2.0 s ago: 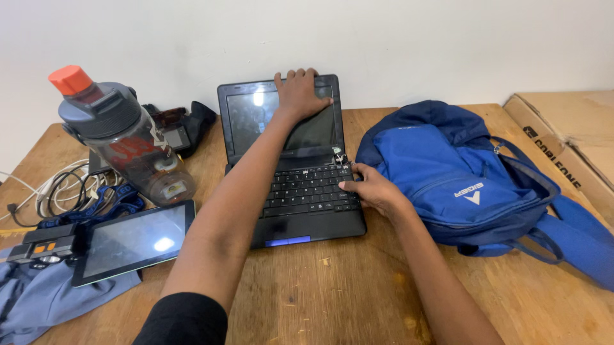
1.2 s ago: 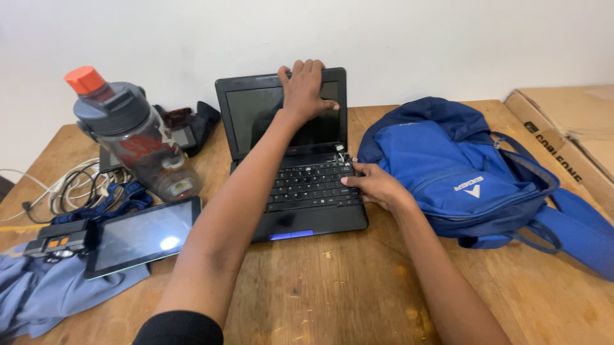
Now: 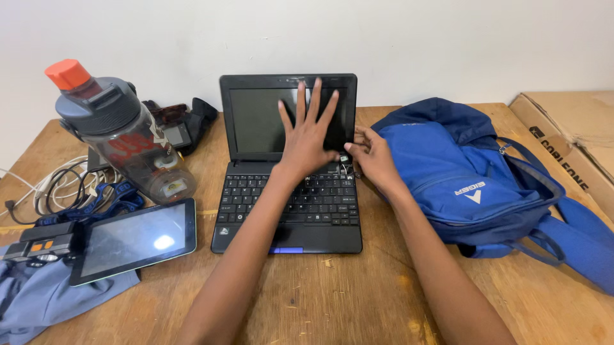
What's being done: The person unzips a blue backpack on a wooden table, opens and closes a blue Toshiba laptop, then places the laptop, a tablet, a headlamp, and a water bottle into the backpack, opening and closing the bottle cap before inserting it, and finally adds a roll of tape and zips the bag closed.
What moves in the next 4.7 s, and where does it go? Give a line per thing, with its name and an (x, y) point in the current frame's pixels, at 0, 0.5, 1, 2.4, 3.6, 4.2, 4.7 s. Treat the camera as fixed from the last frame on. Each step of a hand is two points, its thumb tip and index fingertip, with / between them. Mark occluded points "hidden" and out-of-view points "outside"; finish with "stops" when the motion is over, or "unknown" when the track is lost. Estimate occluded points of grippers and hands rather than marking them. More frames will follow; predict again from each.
blue Toshiba laptop: (289, 163) (285, 166) (284, 171) (285, 167) (266, 219) (276, 215) (282, 222)
left hand: (337, 160)/(336, 90) (340, 189)/(328, 129) (330, 176)/(310, 102) (336, 197)/(342, 197) (337, 265)/(353, 252) (253, 191)/(223, 165) (255, 201)/(224, 178)
right hand: (349, 146)/(350, 129) (347, 156)/(348, 135) (349, 162)/(351, 132) (346, 160)/(348, 127) (340, 199)/(349, 190) (356, 196)/(352, 196) (333, 206)/(344, 203)

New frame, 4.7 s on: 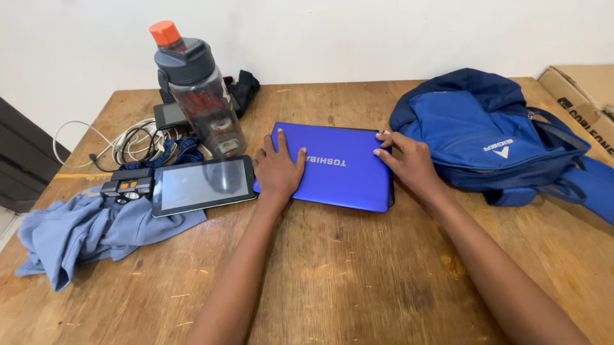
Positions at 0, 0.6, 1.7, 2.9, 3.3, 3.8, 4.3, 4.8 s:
blue Toshiba laptop: (328, 167) (334, 169) (571, 136) (580, 181) (584, 181) (495, 155) (453, 128) (498, 109)
blue backpack: (483, 134) (483, 134) (483, 134) (495, 108) (491, 102) (498, 104) (467, 100) (472, 93)
left hand: (303, 151)/(277, 130) (292, 148)/(270, 133) (444, 103)/(449, 94) (436, 34)/(439, 35) (437, 26)/(446, 32) (491, 52)/(494, 56) (477, 54)/(485, 58) (436, 33)/(445, 44)
right hand: (376, 149)/(385, 147) (369, 161)/(391, 131) outside outside outside (561, 150)/(553, 151) (490, 116)/(496, 121) (566, 97)/(556, 100)

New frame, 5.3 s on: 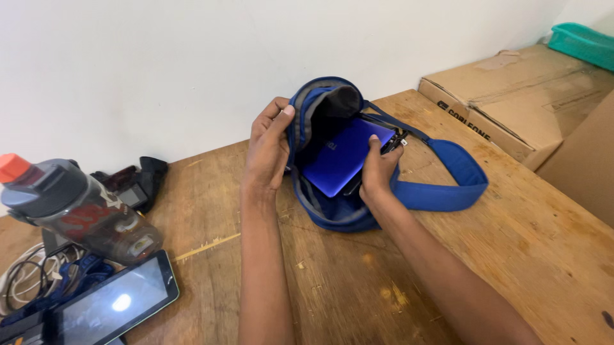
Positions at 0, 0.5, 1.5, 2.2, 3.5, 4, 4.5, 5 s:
blue Toshiba laptop: (343, 155) (340, 162) (330, 179) hidden hidden hidden hidden hidden
blue backpack: (341, 153) (343, 156) (321, 167) (341, 161) (352, 176) stops
tablet with mint green back: (113, 301) (113, 301) (113, 301) (113, 301) (113, 301) (113, 301) (125, 287) (256, 191)
left hand: (292, 105)/(298, 113) (320, 104)/(326, 110) (295, 143)/(296, 153) (339, 169)/(311, 145) (251, 197)/(254, 177) (97, 270)/(117, 253) (102, 255)/(115, 241) (205, 206)/(169, 189)
right hand: (374, 137)/(394, 138) (355, 153)/(377, 158) (370, 148)/(353, 136) (387, 148)/(393, 143) (327, 163)/(331, 140) (141, 260)/(154, 251) (132, 272)/(137, 262) (281, 201)/(276, 195)

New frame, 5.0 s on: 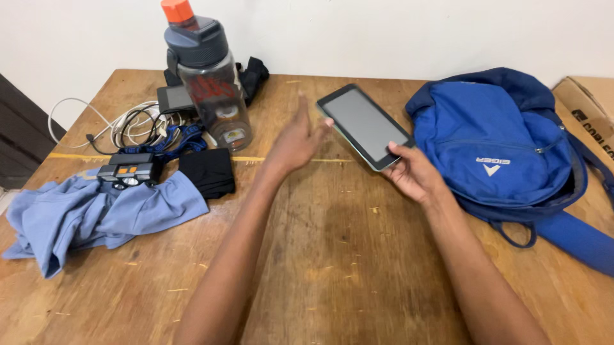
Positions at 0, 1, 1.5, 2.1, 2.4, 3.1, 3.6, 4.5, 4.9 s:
tablet with mint green back: (366, 127) (382, 108) (400, 99) (397, 100) (385, 93) (398, 121) (390, 127) (430, 95) (609, 65)
left hand: (332, 120)/(297, 93) (355, 121)/(359, 117) (375, 113)/(373, 97) (373, 67)/(405, 75) (383, 88)/(370, 91) (389, 85)/(384, 99) (372, 77)/(375, 88) (383, 75)/(397, 84) (512, 210)/(510, 175)
right hand: (392, 145)/(386, 137) (388, 138)/(388, 133) (416, 121)/(412, 108) (410, 96)/(417, 84) (401, 102)/(405, 93) (388, 117)/(401, 110) (408, 123)/(428, 119) (459, 98)/(460, 96) outside

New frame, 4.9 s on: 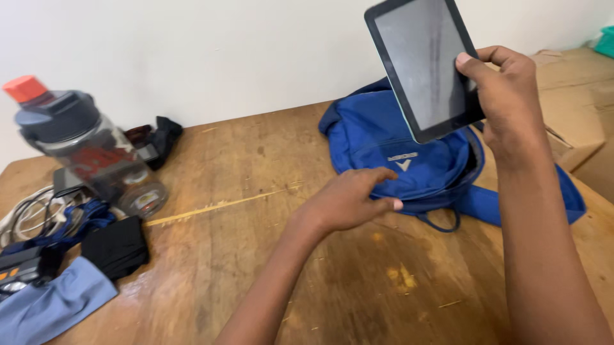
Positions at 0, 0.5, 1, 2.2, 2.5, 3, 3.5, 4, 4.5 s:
blue backpack: (403, 151) (390, 156) (389, 134) (383, 147) (384, 148) (384, 150) (389, 150) (399, 149) (400, 151)
tablet with mint green back: (427, 62) (461, 117) (450, 180) (384, 160) (388, 156) (382, 146) (376, 141) (378, 135) (381, 132)
left hand: (403, 207)/(396, 173) (379, 186)/(381, 176) (334, 88)/(335, 89) (314, 96)/(316, 95) (304, 101)/(305, 100) (305, 103)/(306, 101) (315, 97)/(317, 95) (342, 84)/(345, 81) (345, 89)/(346, 84)
right hand: (460, 58)/(460, 59) (485, 87)/(487, 95) (439, 149)/(448, 155) (407, 200)/(389, 146) (399, 189)/(395, 141) (391, 164)/(387, 146) (383, 158)/(381, 145) (388, 152)/(393, 144) (387, 157)/(388, 138)

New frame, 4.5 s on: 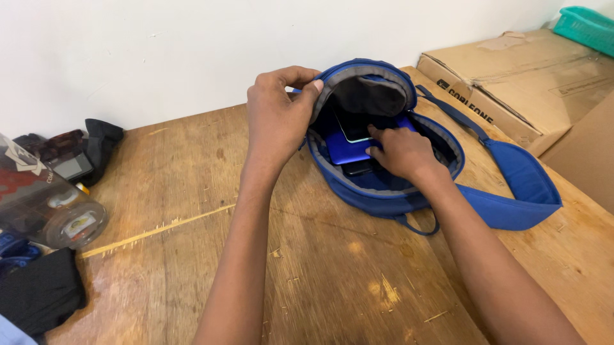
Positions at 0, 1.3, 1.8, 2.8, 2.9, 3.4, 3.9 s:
blue backpack: (382, 139) (357, 125) stops
clear water bottle with orange cap: (38, 196) (38, 196) (22, 150) (94, 73) (99, 76) stops
black tablet: (67, 169) (67, 169) (67, 169) (67, 169) (67, 169) (60, 167) (82, 157)
left hand: (318, 81)/(319, 74) outside outside outside/(7, 188) outside/(2, 191) outside outside
right hand: (371, 152)/(371, 130) (186, 199)/(191, 186) (33, 228)/(59, 161) (93, 131)/(122, 85) (59, 157)/(47, 108) (54, 183)/(20, 170) (35, 168)/outside

